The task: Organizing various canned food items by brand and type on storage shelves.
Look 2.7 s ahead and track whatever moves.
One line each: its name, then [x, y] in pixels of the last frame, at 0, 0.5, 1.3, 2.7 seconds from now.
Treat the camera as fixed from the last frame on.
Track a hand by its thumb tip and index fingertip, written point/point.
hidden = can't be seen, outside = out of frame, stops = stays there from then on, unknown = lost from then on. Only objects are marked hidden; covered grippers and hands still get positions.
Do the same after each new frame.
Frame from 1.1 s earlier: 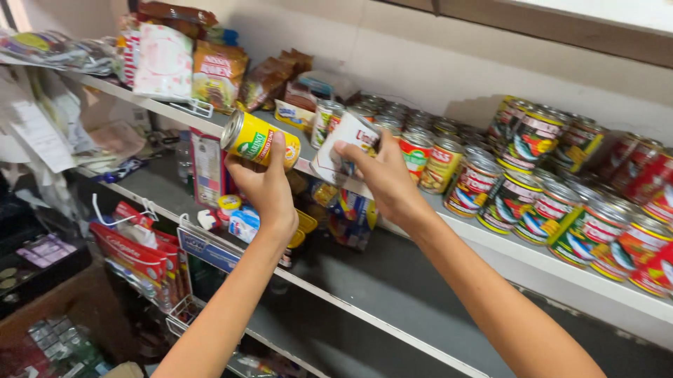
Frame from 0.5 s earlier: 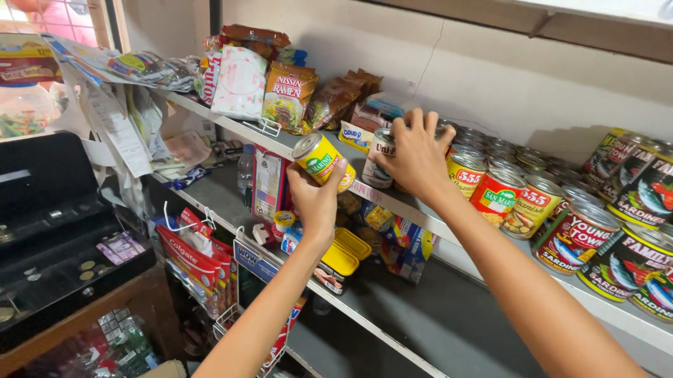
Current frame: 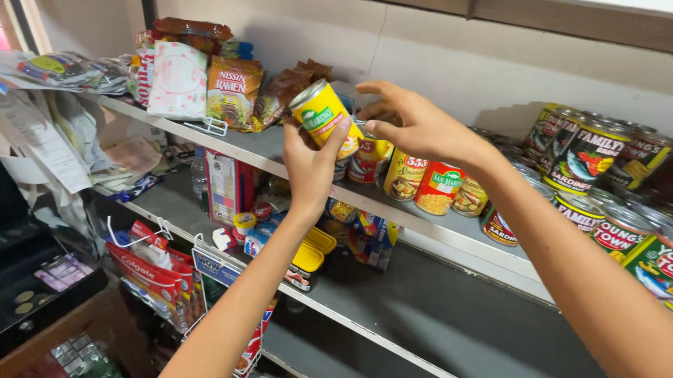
yellow San Marino can: [326, 119] [423, 87] [489, 190] hidden
left hand: [343, 121]/[318, 107] [438, 84]/[429, 87] [489, 199]/[476, 157] unknown
right hand: [366, 126]/[359, 87] [432, 113]/[448, 44] [488, 206]/[506, 155] unknown

